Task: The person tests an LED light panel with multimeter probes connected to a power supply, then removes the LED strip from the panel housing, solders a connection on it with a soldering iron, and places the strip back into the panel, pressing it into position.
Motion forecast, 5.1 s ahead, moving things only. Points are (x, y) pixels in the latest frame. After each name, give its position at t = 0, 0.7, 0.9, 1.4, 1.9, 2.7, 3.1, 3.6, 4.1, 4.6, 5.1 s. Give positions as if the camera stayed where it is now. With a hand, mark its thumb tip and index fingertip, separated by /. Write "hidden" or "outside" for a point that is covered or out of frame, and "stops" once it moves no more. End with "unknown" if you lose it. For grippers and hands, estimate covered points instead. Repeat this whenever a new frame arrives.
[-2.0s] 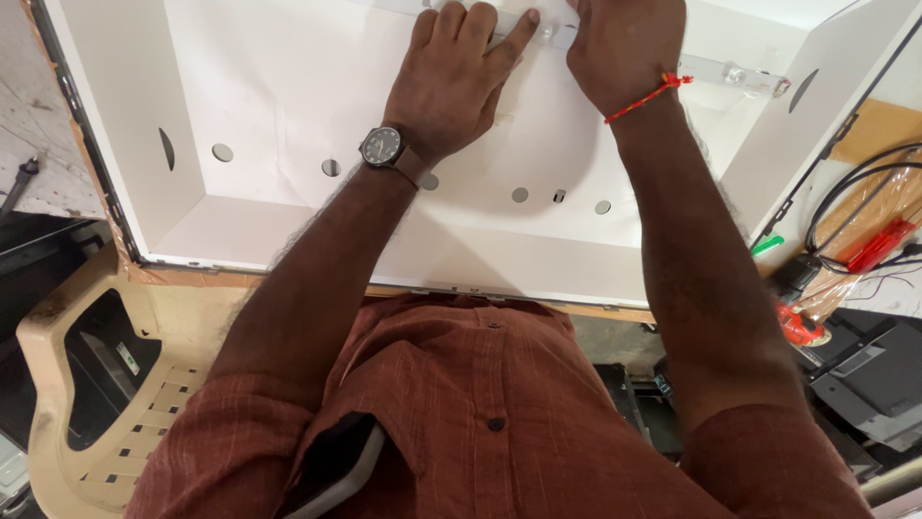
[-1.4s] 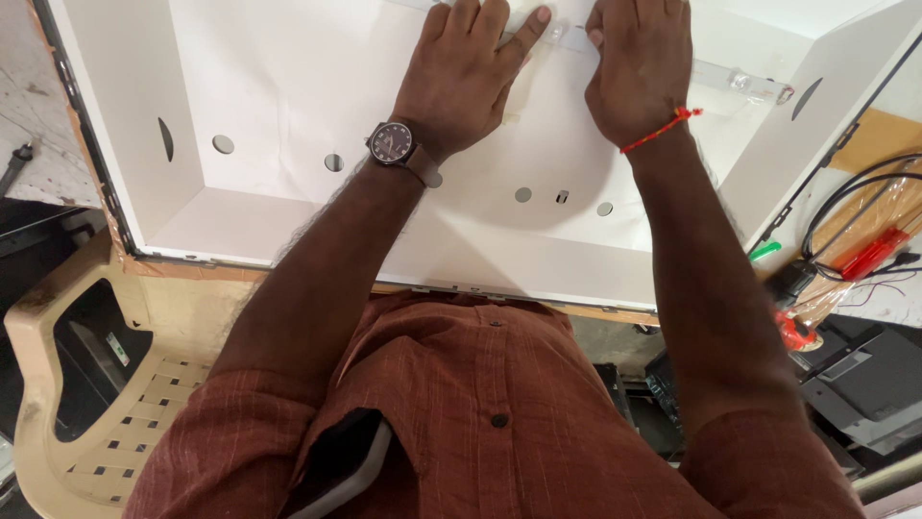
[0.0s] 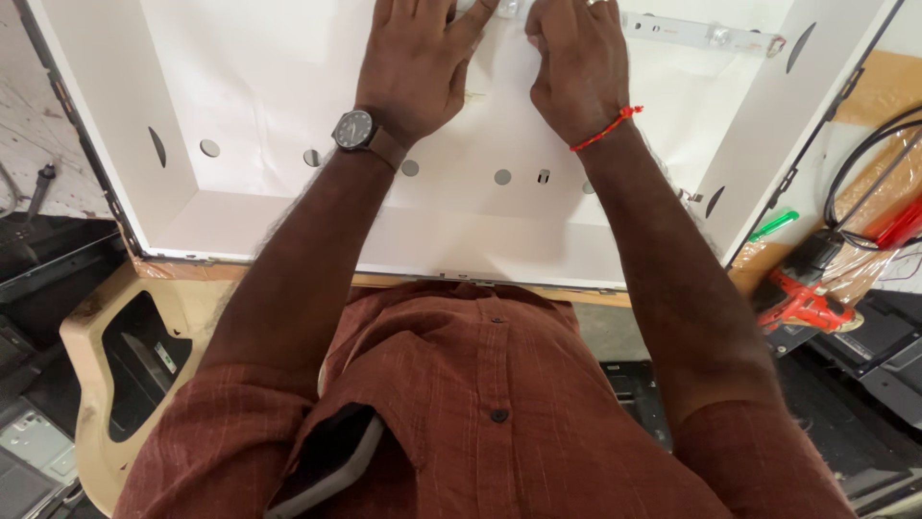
left hand: (460, 38)/outside (496, 114)/(508, 58) (513, 156)/(517, 68) (523, 139)/(535, 134) (591, 168)/(597, 149) (583, 120)/(596, 114) (604, 148)/(675, 106) (638, 95)/(694, 44) (639, 84)/(684, 25) stops
right hand: (556, 40)/(544, 37) (576, 197)/(585, 172) (564, 207)/(564, 171) (601, 200)/(611, 169) (586, 215)/(583, 174) (652, 191)/(667, 177) (755, 48)/(781, 20) (736, 49)/(752, 33) (725, 37)/(754, 7) (759, 33)/(756, 20) (760, 29)/(759, 20)

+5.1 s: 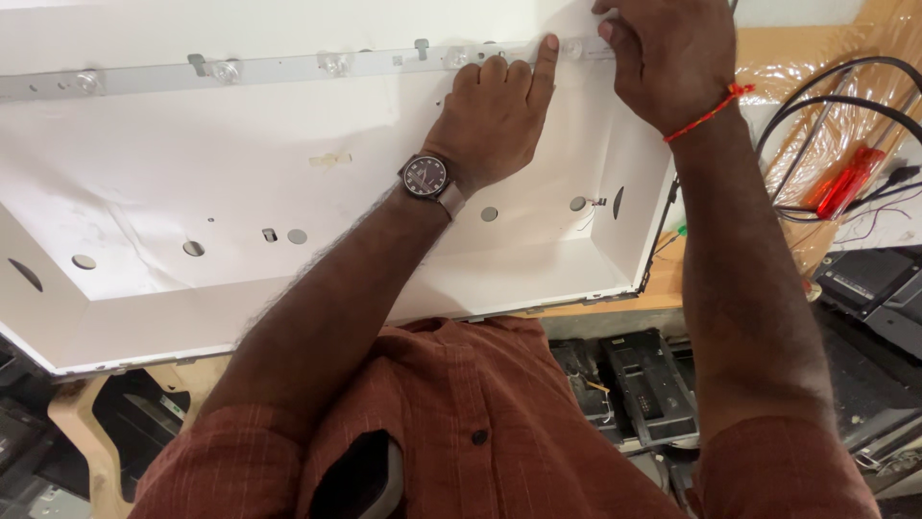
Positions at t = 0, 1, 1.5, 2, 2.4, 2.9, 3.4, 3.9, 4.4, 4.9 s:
left hand: (526, 100)/(547, 37) (516, 94)/(552, 24) (518, 90)/(559, 10) (550, 93)/(562, 15) (549, 177)/(563, 116) (495, 134)/(523, 126) (494, 107)/(545, 45) (497, 102)/(543, 47) (498, 102)/(546, 52) (486, 104)/(538, 54)
right hand: (622, 29)/(617, 21) (640, 37)/(610, 27) (625, 103)/(618, 102) (612, 251)/(611, 243) (566, 200)/(559, 179) (585, 144)/(587, 117) (586, 60)/(594, 54) (576, 59)/(593, 56) (575, 55)/(580, 57) (573, 56)/(580, 57)

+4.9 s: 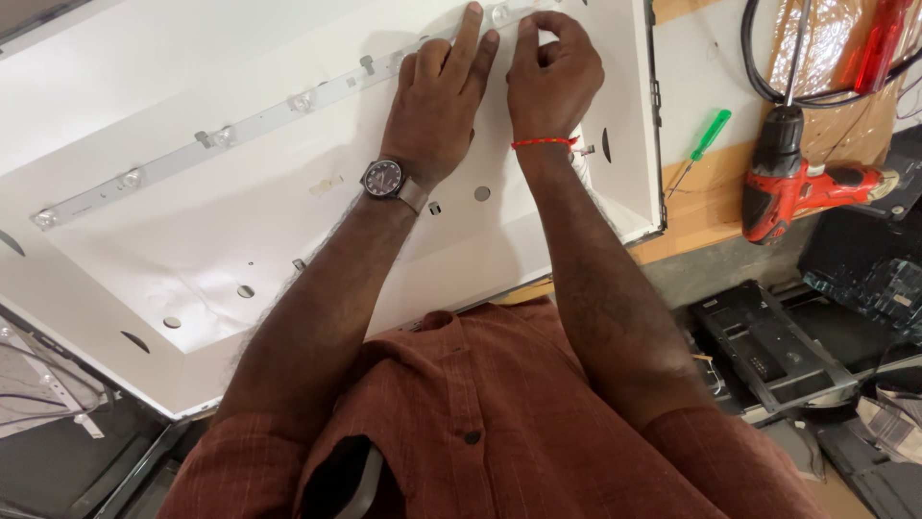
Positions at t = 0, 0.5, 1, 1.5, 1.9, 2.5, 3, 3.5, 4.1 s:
left hand: (457, 96)/(486, 33) (459, 93)/(485, 29) (457, 92)/(485, 29) (465, 85)/(487, 20) (445, 95)/(491, 31) (450, 240)/(469, 222) (390, 289)/(406, 270) (354, 349)/(364, 330) (381, 402)/(386, 388)
right hand: (523, 22)/(532, 20) (524, 22)/(534, 15) (536, 17)/(542, 23) (546, 100)/(547, 104) (494, 303)/(493, 299) (474, 290)/(457, 274) (426, 320)/(411, 295) (287, 445)/(282, 359) outside/(244, 500)

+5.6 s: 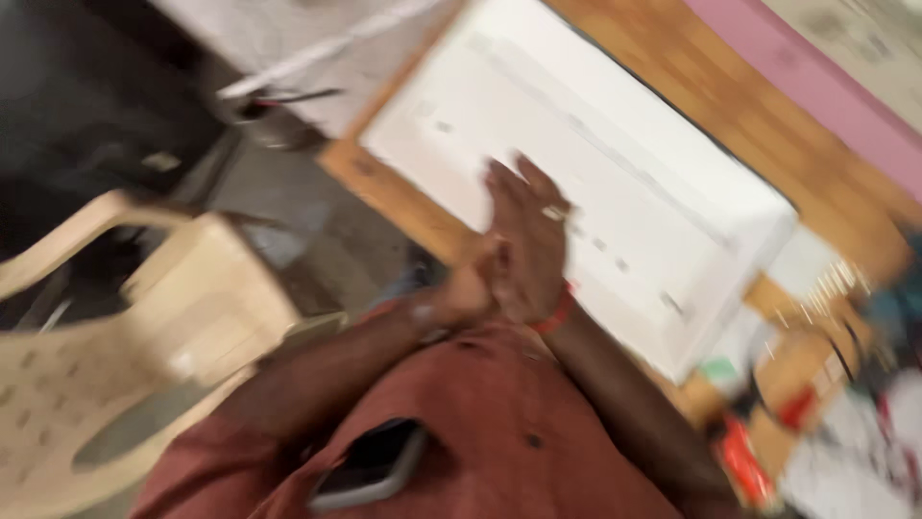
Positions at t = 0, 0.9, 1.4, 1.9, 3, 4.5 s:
white LED strip with round lenses: (617, 150) (617, 150) (617, 150) (617, 150) (617, 150) (594, 164)
left hand: (493, 211)/(545, 234) (386, 101)/(398, 106) (342, 20)/(342, 32) (358, 34)/(356, 40) (358, 25)/(360, 20) (498, 115)/(497, 98)
right hand: (498, 251)/(504, 169) (512, 168)/(496, 132) (541, 265)/(524, 255) (515, 278)/(509, 275) (498, 282)/(496, 280) (642, 219)/(648, 207)

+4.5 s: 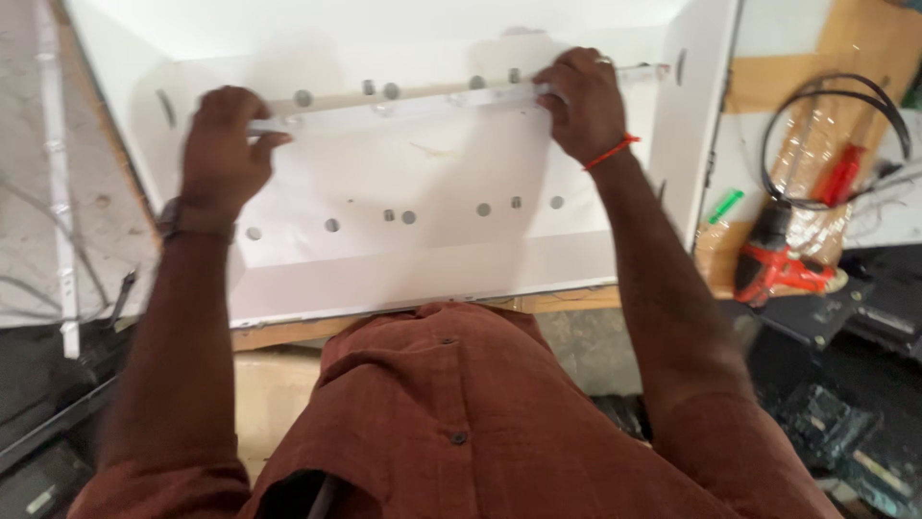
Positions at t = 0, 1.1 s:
white LED strip with round lenses: (435, 104) (419, 79)
left hand: (284, 138)/(261, 125) (278, 190)/(264, 172)

